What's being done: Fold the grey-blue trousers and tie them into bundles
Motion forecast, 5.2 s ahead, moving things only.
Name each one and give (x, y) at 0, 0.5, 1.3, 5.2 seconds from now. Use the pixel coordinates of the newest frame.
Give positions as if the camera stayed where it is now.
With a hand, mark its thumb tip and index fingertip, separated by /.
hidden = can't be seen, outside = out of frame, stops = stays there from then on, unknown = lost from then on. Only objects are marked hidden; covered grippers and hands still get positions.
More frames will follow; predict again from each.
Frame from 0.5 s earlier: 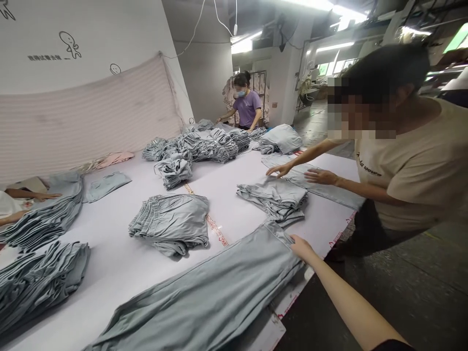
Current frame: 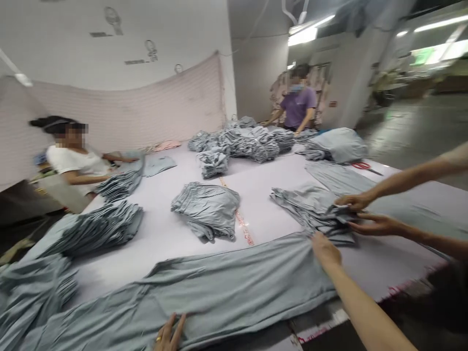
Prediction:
grey-blue trousers: (197, 297) (216, 297) (176, 315) hidden
grey-blue trousers: (208, 207) (208, 207) (208, 207) (200, 255)
right hand: (311, 237)/(310, 238) (274, 248)/(269, 235) (168, 274)/(167, 274) (159, 199)/(167, 192)

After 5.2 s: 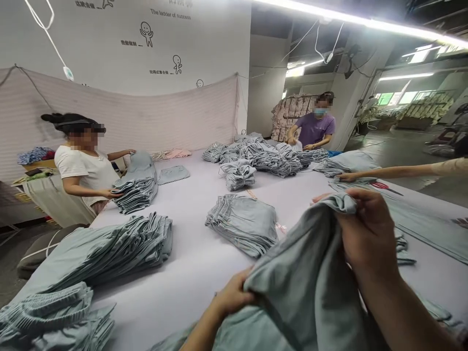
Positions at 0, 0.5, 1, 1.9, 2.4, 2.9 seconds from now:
grey-blue trousers: (307, 278) outside outside outside outside outside
right hand: (333, 207)/(344, 199) (256, 318)/(259, 317) outside/(224, 343) (227, 344)/(231, 327) outside/(207, 327) outside

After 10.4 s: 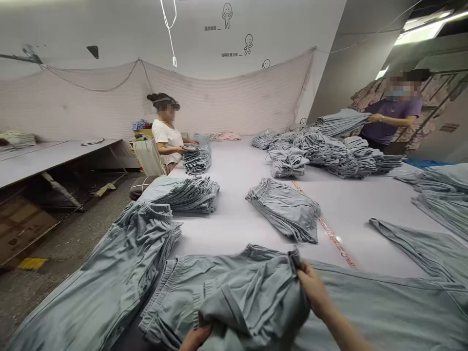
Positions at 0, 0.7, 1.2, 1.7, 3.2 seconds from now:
grey-blue trousers: (252, 302) (210, 312) (210, 318) (211, 315) (271, 291)
left hand: (210, 315)/(211, 312) (169, 299)/(171, 283) (174, 288)/(176, 277) (173, 290)/(174, 280) (213, 282)/(215, 273)
right hand: (295, 268)/(287, 259) (247, 290)/(244, 277) (242, 295)/(242, 280) (216, 289)/(208, 287) (351, 297)/(340, 287)

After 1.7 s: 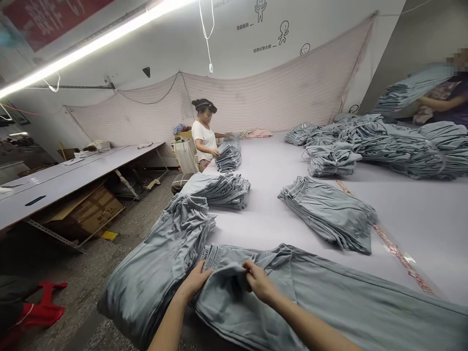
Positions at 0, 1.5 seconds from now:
grey-blue trousers: (245, 297) (307, 292)
left hand: (211, 268)/(212, 261) (246, 268)/(248, 261)
right hand: (249, 275)/(241, 272) (420, 322)/(403, 308)

